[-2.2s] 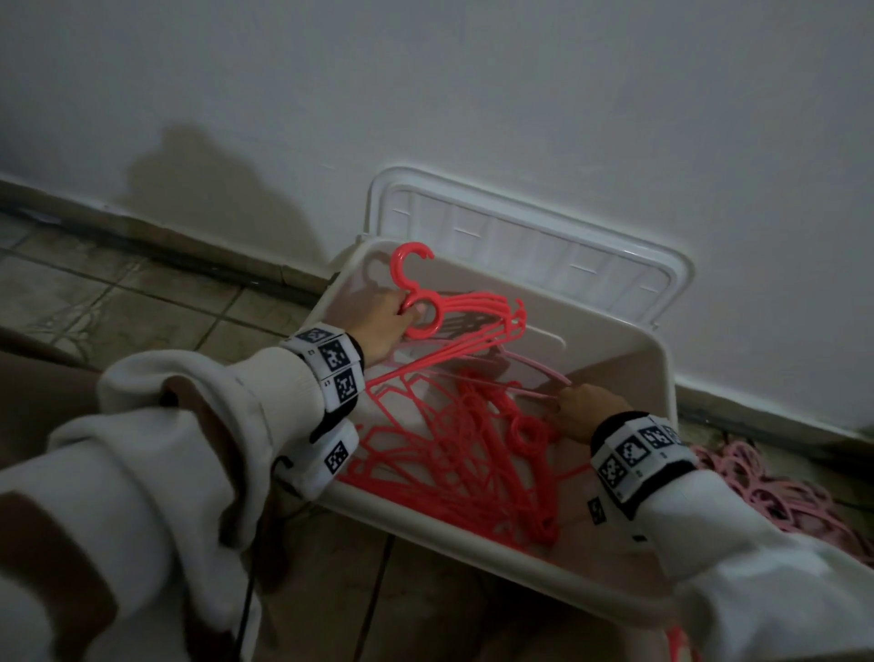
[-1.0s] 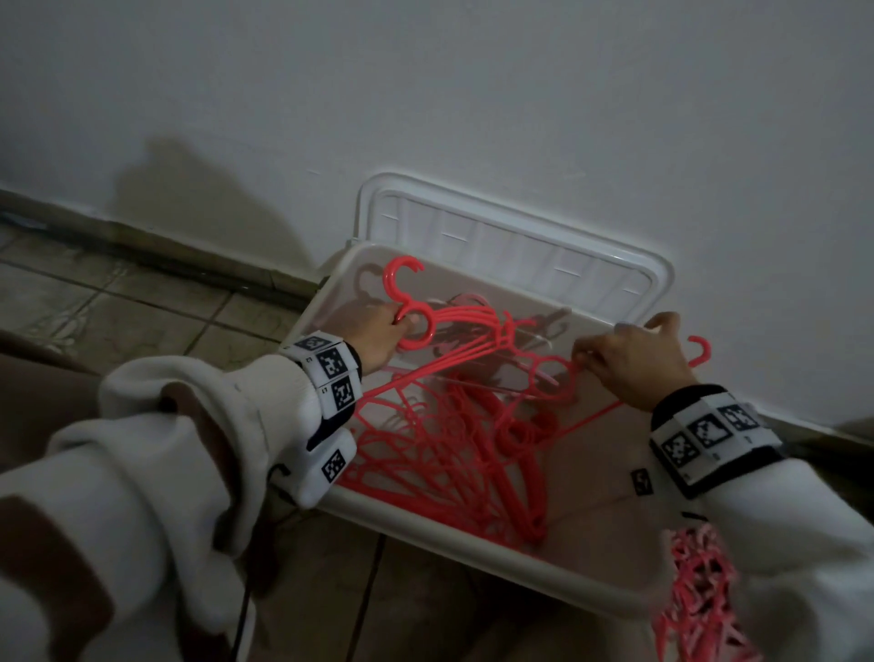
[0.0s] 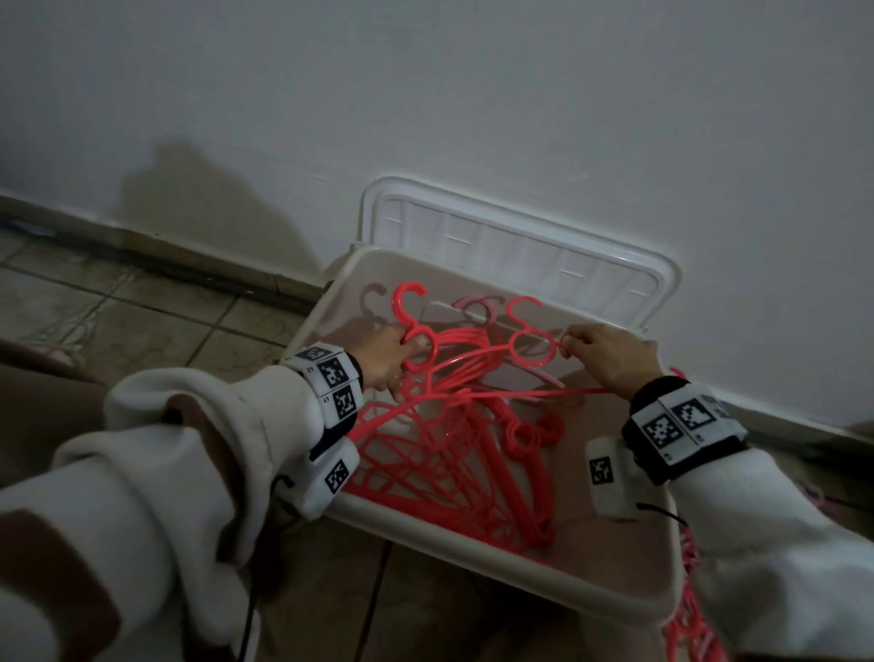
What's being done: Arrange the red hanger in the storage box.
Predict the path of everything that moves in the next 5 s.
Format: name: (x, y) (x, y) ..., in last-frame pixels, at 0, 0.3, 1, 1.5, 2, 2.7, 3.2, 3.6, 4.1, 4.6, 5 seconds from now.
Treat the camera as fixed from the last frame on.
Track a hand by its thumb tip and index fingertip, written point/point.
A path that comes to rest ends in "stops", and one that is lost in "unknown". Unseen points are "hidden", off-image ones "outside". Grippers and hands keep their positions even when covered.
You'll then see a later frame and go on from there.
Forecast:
bundle of red hangers: (426, 360) (425, 361) (452, 312) (460, 315) (449, 310) (418, 282) (455, 306) (460, 338) (472, 345) (475, 341) (442, 328)
red plastic hanger: (530, 366) (553, 371) (487, 364) (471, 343) hidden hidden hidden hidden hidden hidden hidden
red plastic hanger: hidden hidden hidden hidden (441, 420) (503, 384) (483, 358) (470, 356) hidden hidden hidden
left hand: (426, 335)/(431, 347) (433, 333)/(432, 350) (453, 319)/(460, 325) (461, 325)/(469, 310) (448, 304)/(457, 298) (427, 268)/(439, 276) (463, 300)/(465, 307) (457, 369)/(466, 342) (475, 362)/(484, 343) (499, 334)/(474, 337) (445, 311)/(448, 299)
right hand: (570, 339)/(563, 356) (585, 316)/(582, 340) (507, 322)/(507, 337) (489, 328)/(484, 317) (428, 383)/(435, 388) (571, 335)/(562, 342) (554, 328)/(552, 331) (528, 340)/(519, 347) (497, 352)/(490, 346) (496, 346)/(491, 350) (478, 396)/(474, 384)

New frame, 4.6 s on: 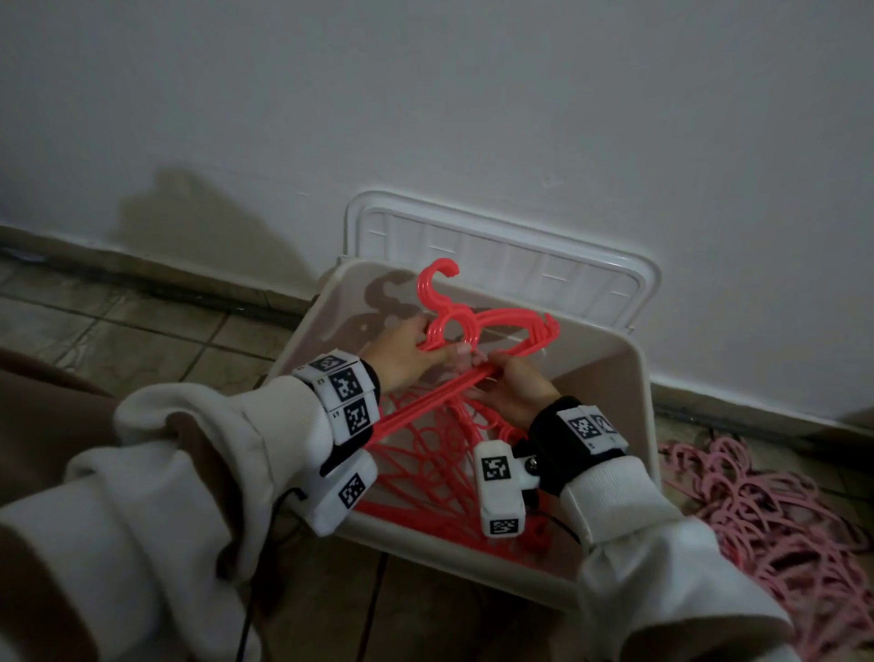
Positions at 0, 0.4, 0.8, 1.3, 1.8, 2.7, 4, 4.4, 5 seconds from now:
bundle of red hangers: (459, 348) (426, 337) (421, 352) (427, 357) (418, 337) (418, 302) (452, 392) (448, 388) (444, 377)
small tangle of red hangers: (432, 467) (432, 467) (432, 467) (426, 467) (453, 441) (497, 410) (470, 403) stops
left hand: (481, 341)/(458, 344) (428, 319)/(431, 308) (418, 334)/(423, 321) (429, 334)/(434, 321) (420, 316)/(422, 309) (424, 281)/(423, 287) (442, 401)/(444, 382) (454, 384)/(459, 377) (453, 381)/(434, 378)
right hand: (481, 351)/(475, 356) (466, 402)/(462, 391) (444, 499)/(429, 488) (442, 500)/(424, 478) (452, 422)/(443, 417) (519, 389)/(518, 397) (451, 367)/(462, 358) (464, 367)/(464, 344) (527, 423)/(532, 395)

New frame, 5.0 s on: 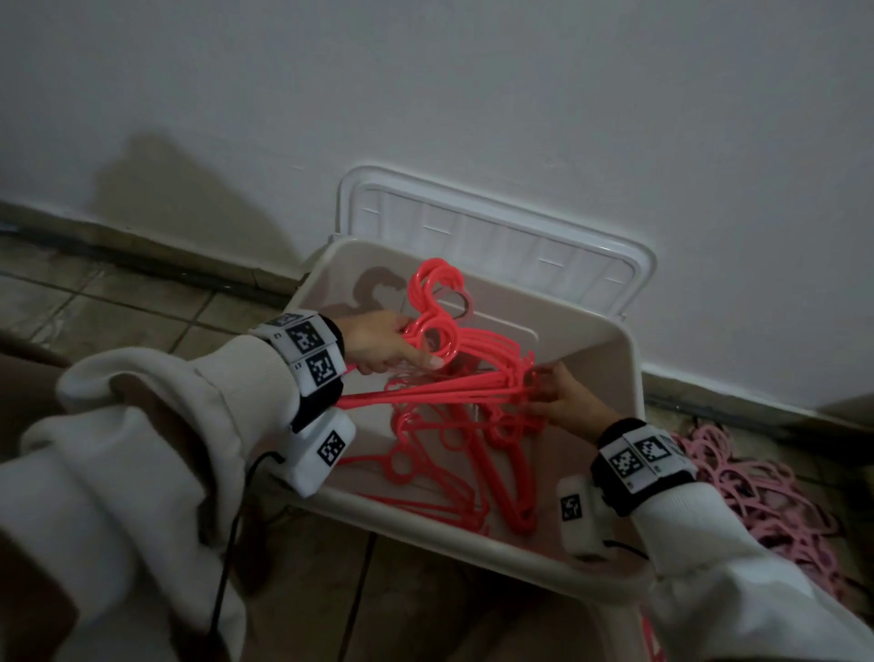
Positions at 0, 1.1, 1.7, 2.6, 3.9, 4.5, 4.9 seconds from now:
bundle of red hangers: (437, 360) (437, 359) (435, 360) (405, 304) (412, 325) (414, 342) (422, 354)
small tangle of red hangers: (457, 385) (464, 391) (470, 408) (491, 415) (451, 348) (440, 351) hidden
left hand: (447, 364)/(429, 360) (458, 360)/(423, 359) (434, 374)/(426, 347) (412, 305)/(392, 307) (439, 313)/(416, 329) (418, 369)/(420, 338) (437, 385)/(436, 345)
right hand: (519, 408)/(524, 380) (528, 380)/(535, 381) (527, 384)/(531, 387) (560, 362)/(575, 384) (371, 420)/(377, 415) (416, 405)/(402, 391) (454, 376)/(457, 341)

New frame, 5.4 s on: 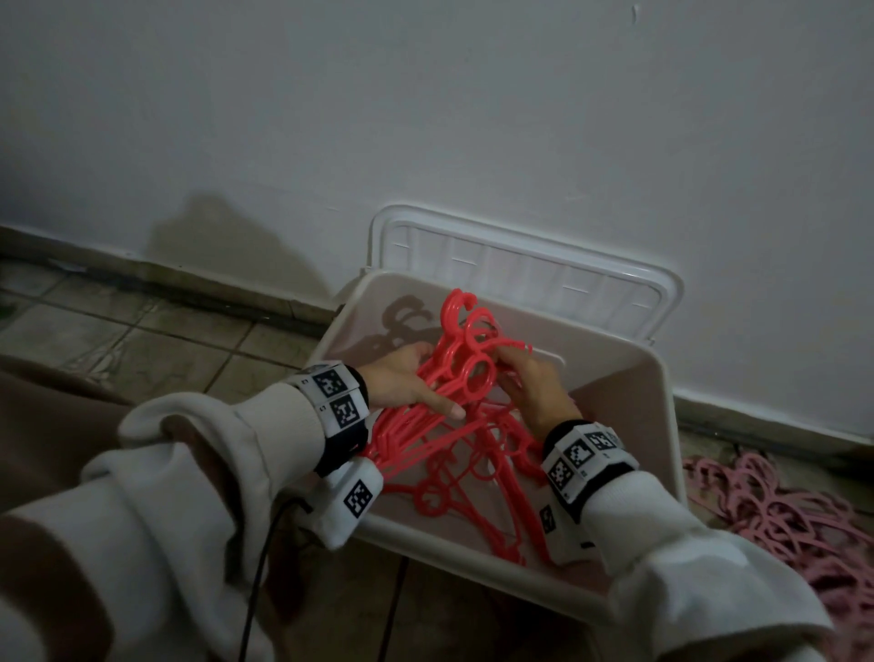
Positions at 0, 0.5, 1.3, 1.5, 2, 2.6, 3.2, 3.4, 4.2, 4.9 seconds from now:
bundle of red hangers: (451, 385) (457, 391) (469, 405) (460, 409) (456, 384) (445, 351) (426, 349) (429, 355) (456, 360) (472, 377)
red plastic hanger: hidden hidden hidden hidden (498, 452) (496, 441) (526, 424) (539, 404) (499, 382) (486, 389)
left hand: (467, 416)/(454, 368) (438, 425)/(456, 375) (480, 381)/(461, 372) (467, 374)/(446, 376) (441, 342)/(431, 355) (417, 318)/(421, 340) (412, 321)/(400, 342) (427, 327)/(401, 334) (451, 353)/(454, 355) (471, 349)/(467, 373)
right hand: (486, 370)/(472, 356) (498, 367)/(495, 334) (482, 393)/(471, 368) (475, 404)/(471, 372) (525, 405)/(549, 339) (521, 419)/(519, 420) (562, 371)/(562, 385) (581, 346)/(577, 357) (615, 334)/(601, 343) (575, 339)/(556, 368)

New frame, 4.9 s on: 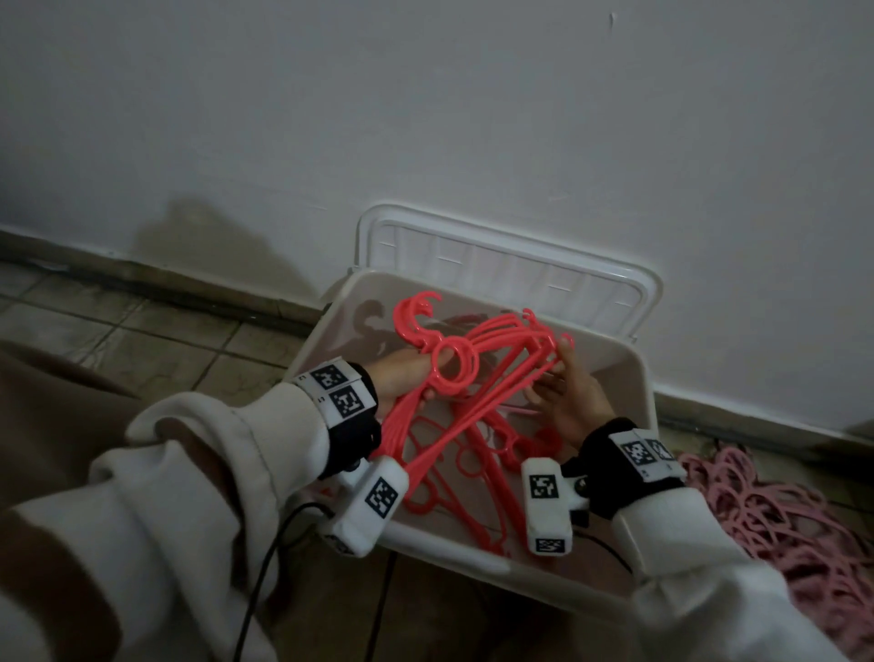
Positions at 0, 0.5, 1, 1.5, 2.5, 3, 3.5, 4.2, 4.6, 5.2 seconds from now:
bundle of red hangers: (457, 374) (463, 388) (491, 412) (485, 401) (503, 379) (484, 372) (448, 341) (453, 338) (449, 321) (443, 335)
red plastic hanger: (467, 471) (467, 471) (467, 471) (467, 471) (467, 471) (467, 471) (467, 471) (460, 461) (498, 451) (547, 440)
left hand: (456, 346)/(453, 370) (468, 367)/(463, 385) (511, 391)/(519, 397) (467, 407)/(485, 373) (466, 392)/(478, 380) (447, 378)/(460, 364) (411, 354)/(426, 339) (417, 351)/(426, 350) (417, 336)/(424, 337) (407, 343)/(407, 362)
right hand: (558, 336)/(540, 364) (501, 359)/(502, 378) (521, 374)/(507, 387) (514, 391)/(514, 388) (526, 385)/(544, 375) (497, 372)/(494, 372) (496, 434)/(493, 424) (480, 477)/(487, 487) (515, 435)/(522, 457) (552, 443)/(566, 457)

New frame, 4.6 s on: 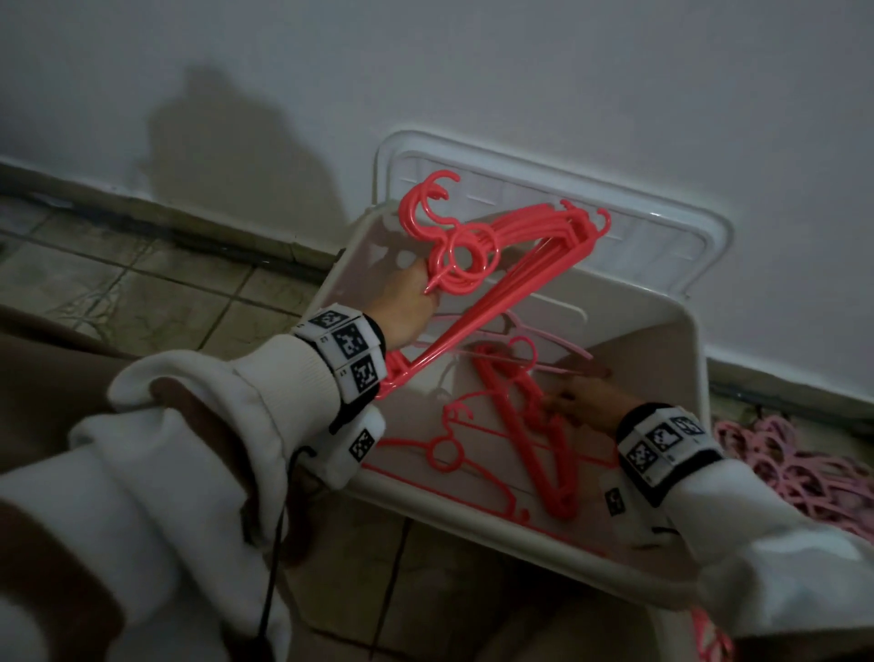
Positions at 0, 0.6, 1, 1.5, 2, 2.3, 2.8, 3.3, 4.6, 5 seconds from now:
bundle of red hangers: (478, 273) (471, 288) (475, 297) (473, 293) (483, 310) (459, 315) (439, 302) (451, 297) (460, 324) (465, 331)
red plastic hanger: (526, 416) (585, 412) (585, 387) (496, 337) (500, 330) hidden hidden hidden hidden hidden
red plastic hanger: (445, 459) (445, 459) (445, 459) (445, 459) (445, 459) (445, 459) (445, 459) (457, 409) (470, 360) hidden
left hand: (441, 289)/(449, 290) (430, 297)/(430, 318) (437, 314)/(441, 333) (499, 304)/(485, 326) (492, 342)/(490, 317) (455, 352)/(453, 329) (445, 323)/(435, 300) (461, 319)/(443, 295) (456, 366)/(458, 316) (454, 364)/(453, 330)
right hand: (545, 398)/(550, 422) (586, 411)/(602, 427) (565, 363)/(566, 365) (473, 330)/(480, 338) (477, 369)/(456, 342) (532, 410)/(527, 415) (467, 462)/(473, 443) (502, 406)/(493, 411) (524, 344)/(536, 337) (516, 516)/(506, 514)

